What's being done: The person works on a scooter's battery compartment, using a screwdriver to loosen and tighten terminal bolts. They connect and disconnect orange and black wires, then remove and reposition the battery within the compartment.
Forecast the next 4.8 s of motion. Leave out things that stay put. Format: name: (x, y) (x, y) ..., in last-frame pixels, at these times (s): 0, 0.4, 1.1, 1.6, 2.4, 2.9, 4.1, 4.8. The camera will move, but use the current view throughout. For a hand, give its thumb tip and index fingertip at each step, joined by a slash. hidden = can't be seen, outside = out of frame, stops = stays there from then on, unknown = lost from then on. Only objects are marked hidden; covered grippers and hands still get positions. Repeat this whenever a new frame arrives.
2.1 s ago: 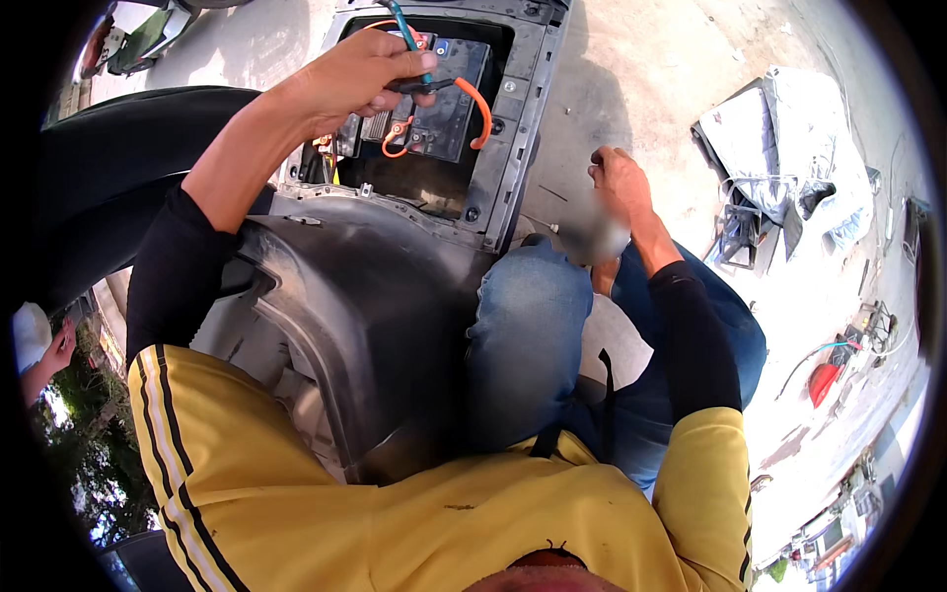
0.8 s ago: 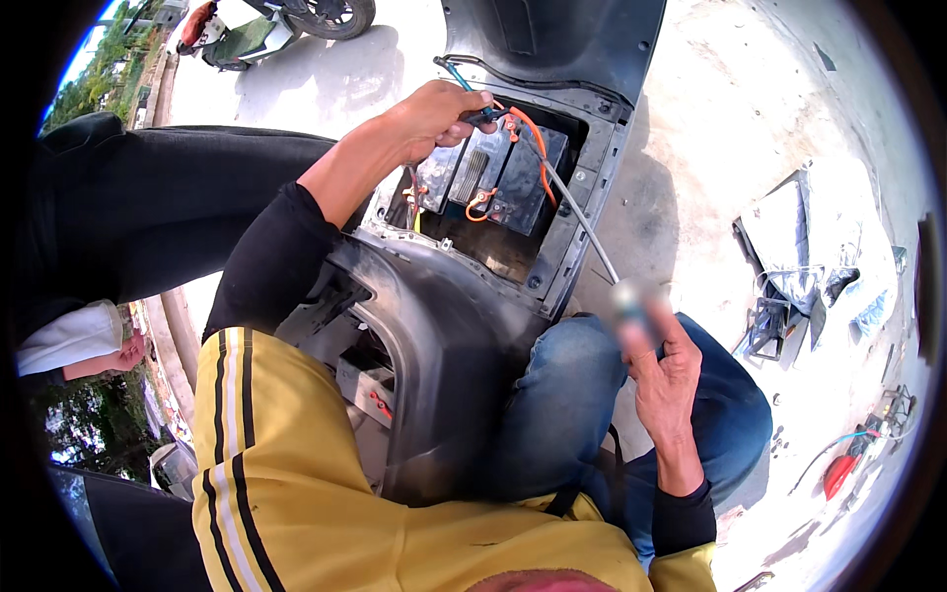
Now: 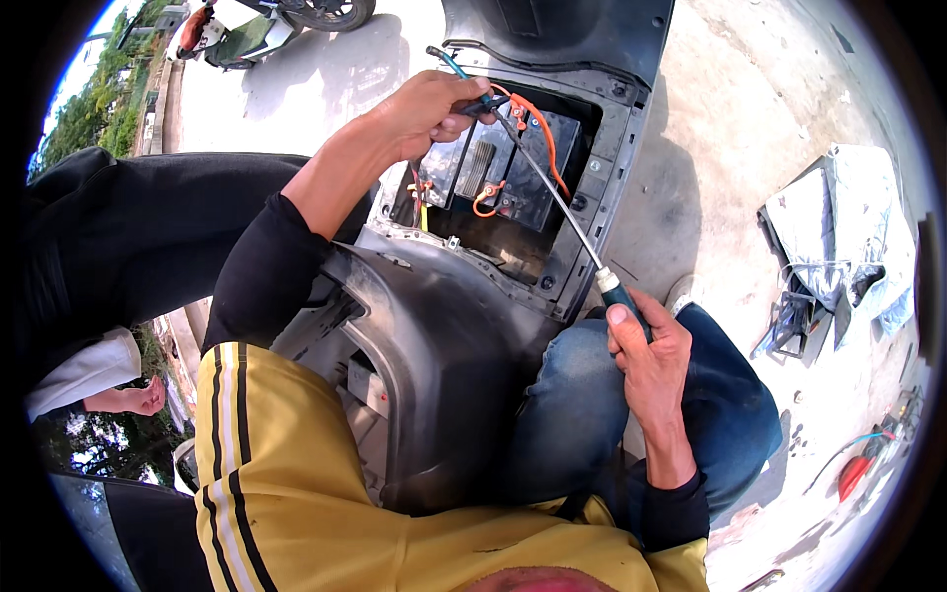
teal L-shaped socket wrench: (456, 68) (458, 65) (451, 61) (448, 57) (454, 60) (473, 62) (491, 65) (495, 62)
long screwdriver with dark green handle: (582, 237) (587, 237) (576, 224) (586, 218) (589, 219) (601, 222) (553, 150) (613, 293)
dark two-lead cable with plug: (471, 107) (474, 108) (467, 103) (469, 99) (472, 101) (488, 112) (506, 121) (510, 123)
orange battery wire: (547, 133) (548, 137) (544, 128) (542, 118) (542, 117) (557, 127) (570, 131) (565, 119)
left hand: (484, 82)/(489, 98) (486, 81)/(490, 99) (479, 70)/(485, 90) (481, 70)/(484, 89) (485, 71)/(488, 89) (507, 78)/(508, 97) (527, 84)/(527, 107) (532, 89)/(530, 104)
right hand: (613, 307)/(611, 298) (639, 293)/(608, 298) (613, 297)/(606, 268) (647, 273)/(623, 254) (611, 289)/(631, 245) (620, 267)/(636, 249) (561, 166)/(557, 173) (545, 143)/(540, 152)

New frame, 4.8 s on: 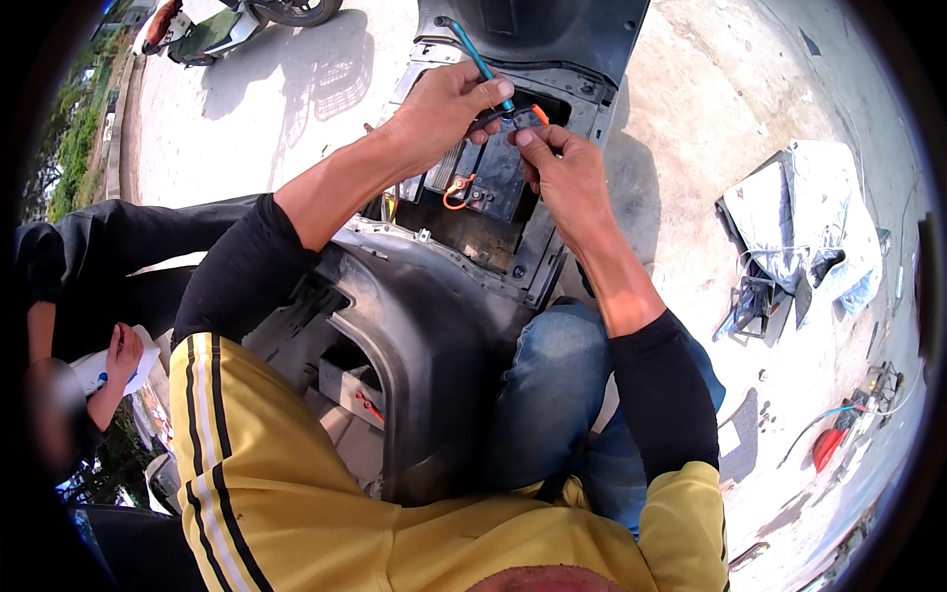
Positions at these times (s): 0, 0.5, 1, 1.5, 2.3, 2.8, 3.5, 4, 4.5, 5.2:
teal L-shaped socket wrench: (475, 58) (478, 58) (476, 60) (473, 58) (474, 62) (491, 60) (508, 71) (410, 17) (318, 0) (326, 54)
long screwdriver with dark green handle: (584, 278) (577, 277) hidden hidden (574, 267) hidden hidden (593, 291) (598, 293) (605, 297)
dark two-lead cable with plug: (487, 117) (491, 119) (490, 122) (496, 119) (488, 131) (492, 138) (488, 111) (361, 128) (332, 97) (321, 153)
orange battery wire: (540, 114) (541, 110) (544, 111) (546, 110) (534, 154) (528, 167) (532, 173) (536, 173) (542, 176) (537, 184)
left hand: (510, 85)/(506, 99) (514, 89)/(509, 103) (518, 87)/(510, 101) (511, 91)/(512, 100) (513, 110)/(505, 111) (519, 119)/(512, 116) (522, 131)/(516, 121) (436, 56)/(432, 57) (334, 1)/(341, 2) (335, 71)/(346, 78)
right hand: (519, 137)/(513, 146) (512, 131)/(507, 132) (517, 128)/(514, 127) (520, 126)/(518, 124) (530, 123)/(513, 136) (529, 126)/(514, 147) (527, 133)/(516, 147) (542, 138)/(531, 159) (547, 151)/(540, 172) (545, 154)/(537, 177)

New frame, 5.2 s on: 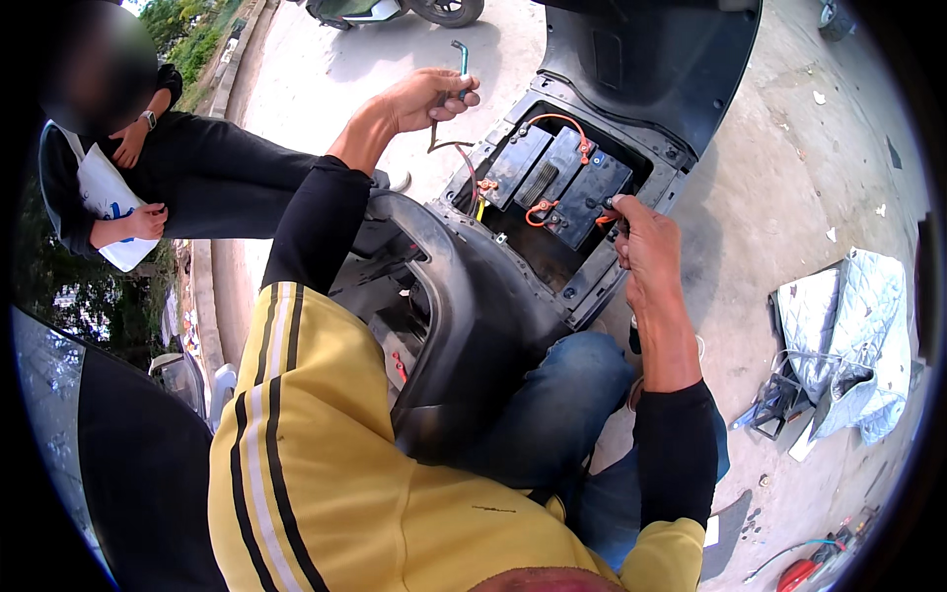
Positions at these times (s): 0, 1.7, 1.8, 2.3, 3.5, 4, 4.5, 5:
teal L-shaped socket wrench: (463, 62) (466, 72) (469, 70) (434, 1) (816, 171) (610, 141) (621, 165) (610, 162)
long screwdriver with dark green handle: (635, 332) hidden hidden hidden (615, 329) (628, 335) (644, 343) hidden
dark two-lead cable with plug: (436, 142) (470, 122) (472, 119) (396, 95) (746, 284) stops
orange battery wire: (605, 219) (608, 216) (609, 217) (571, 222) (545, 210) (593, 217) (607, 221) (612, 217)
left hand: (468, 78)/(475, 87) (470, 90)/(464, 106) (470, 87)/(465, 103) (409, 39)/(409, 59) (793, 179)/(794, 191) (603, 172)/(603, 169) (623, 201)/(618, 198) (615, 196)/(617, 197)
right hand: (618, 196)/(607, 214) (622, 193)/(610, 210) (623, 194)/(610, 211) (586, 217)/(578, 234) (544, 221)/(550, 234) (607, 204)/(593, 218) (628, 203)/(611, 215) (647, 198)/(637, 204)

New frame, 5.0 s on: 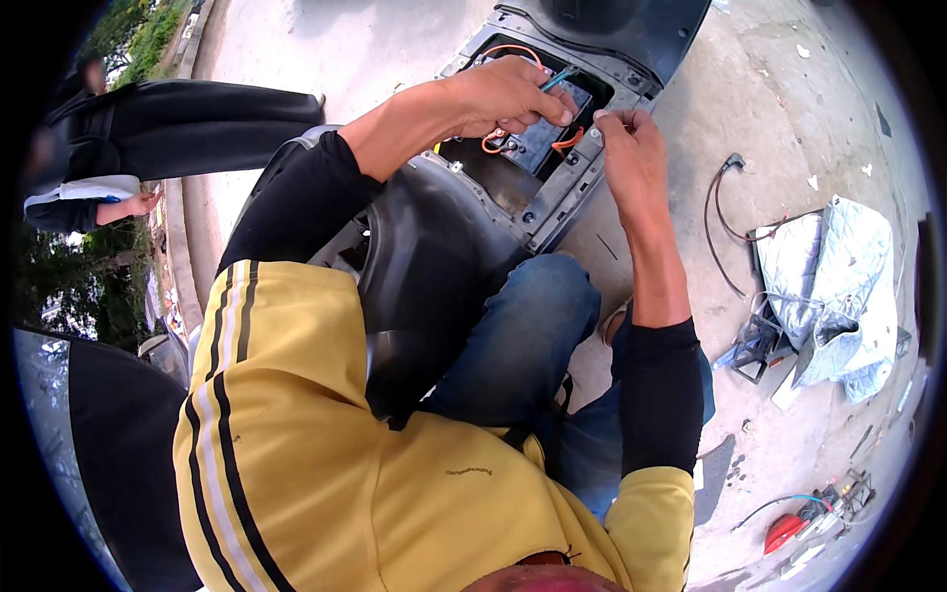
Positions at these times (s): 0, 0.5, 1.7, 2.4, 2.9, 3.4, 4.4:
teal L-shaped socket wrench: (555, 80) (553, 91) (722, 149) (687, 224) (665, 262) stops
orange battery wire: (568, 142) (555, 155) hidden (606, 103) stops
left hand: (566, 116)/(569, 118) (561, 117)/(558, 126) (687, 156)/(683, 151) (622, 221)/(622, 223) (598, 198)/(594, 201) (467, 181)/(461, 178) (470, 205)/(463, 201)
right hand: (601, 118)/(592, 126) (572, 138)/(567, 138) (827, 156)/(794, 156) (811, 181)/(804, 202) (764, 136)/(763, 156) (746, 141)/(743, 157) (716, 140)/(720, 156)

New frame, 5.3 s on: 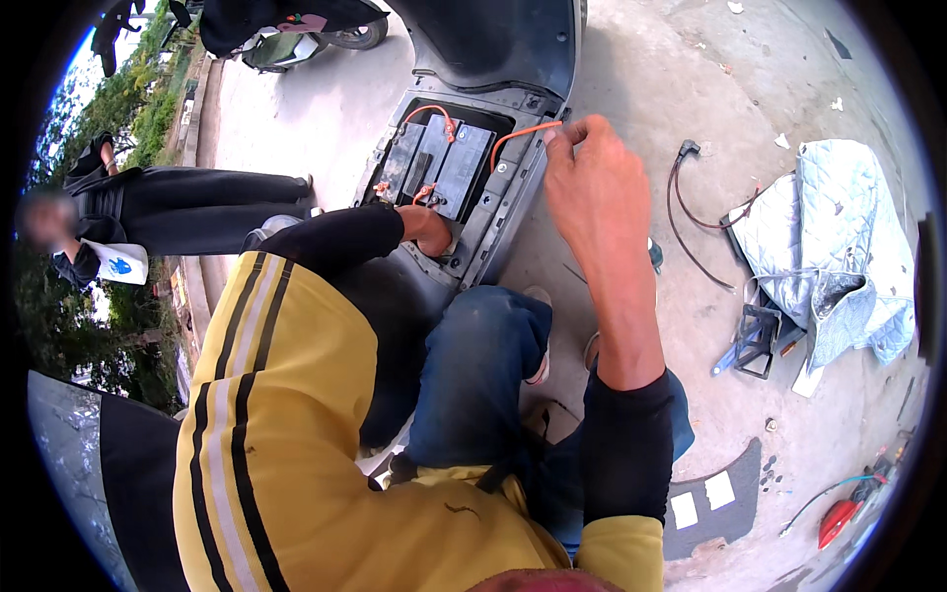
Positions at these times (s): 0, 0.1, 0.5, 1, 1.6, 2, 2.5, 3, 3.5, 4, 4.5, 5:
orange battery wire: (518, 133) (518, 133) (518, 133) (518, 133) (518, 133) (518, 133) (518, 133) (518, 133) (517, 144) (515, 156) (506, 162) (497, 169)
orange wire with red terminal: hidden hidden hidden hidden (325, 382) (325, 382) (325, 382) (325, 382) (325, 382) (381, 372) (353, 339) (347, 347)
left hand: (433, 248)/(430, 246) (452, 238)/(446, 233) (595, 234)/(594, 233) (608, 211)/(610, 206) (209, 269)/(209, 255) (237, 375)/(232, 369) (270, 411)/(268, 408) (282, 415)/(279, 410) (280, 413)/(278, 408) (375, 392)/(384, 388) (348, 346)/(353, 339) (335, 357)/(338, 349)
right hand: (560, 138)/(576, 149) (596, 136)/(609, 150) (678, 126)/(689, 141) (730, 137)/(737, 150) (744, 236)/(767, 223) (622, 187)/(642, 166) (528, 199)/(529, 187) (470, 185)/(473, 178) (446, 178)/(455, 175) (455, 174)/(463, 170) stops

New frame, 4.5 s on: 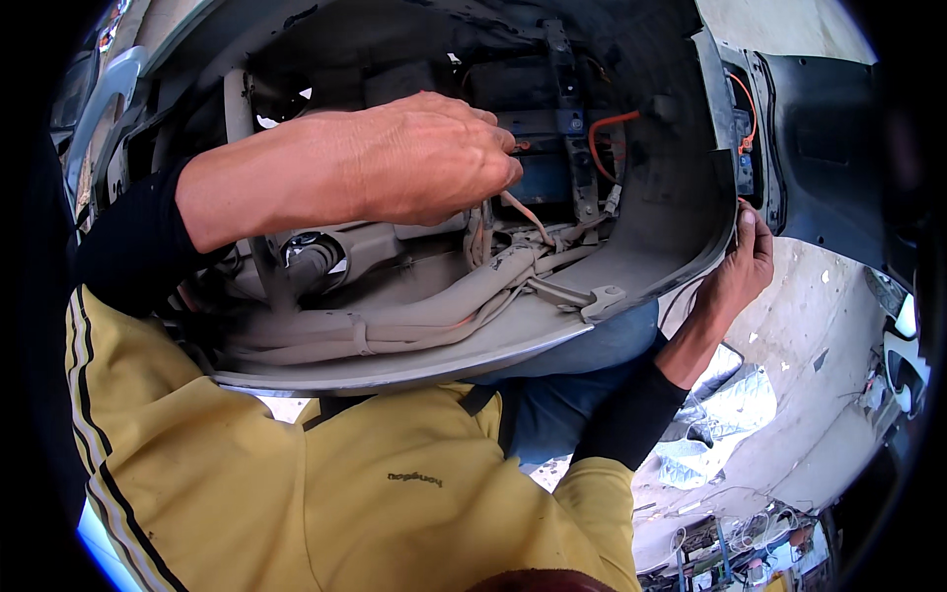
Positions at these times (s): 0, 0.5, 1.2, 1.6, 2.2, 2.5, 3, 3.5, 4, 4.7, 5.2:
orange battery wire: (726, 197) (722, 196) (761, 223) (765, 232) (770, 243) (770, 241) (755, 224) stops
orange wire with red terminal: (515, 203) (480, 193) (479, 213) (452, 302) (480, 244) (496, 194) (503, 131) (469, 188) (495, 197) (490, 174) (496, 175)
left hand: (468, 182)/(479, 173) (410, 164)/(420, 153) (418, 158)/(447, 153) (388, 258)/(395, 249) (416, 188)/(461, 182) (439, 140)/(468, 128) (526, 55)/(566, 41) (503, 126)/(520, 119) (542, 144)/(556, 136) (494, 163)/(496, 154) (506, 156)/(514, 149)
right hand: (750, 212)/(745, 205) (747, 207)/(743, 201) (752, 224)/(747, 219) (744, 233)/(740, 229) (751, 235)/(746, 230) (747, 227)/(742, 223) (750, 245)/(747, 239) (738, 239)/(734, 238) stops

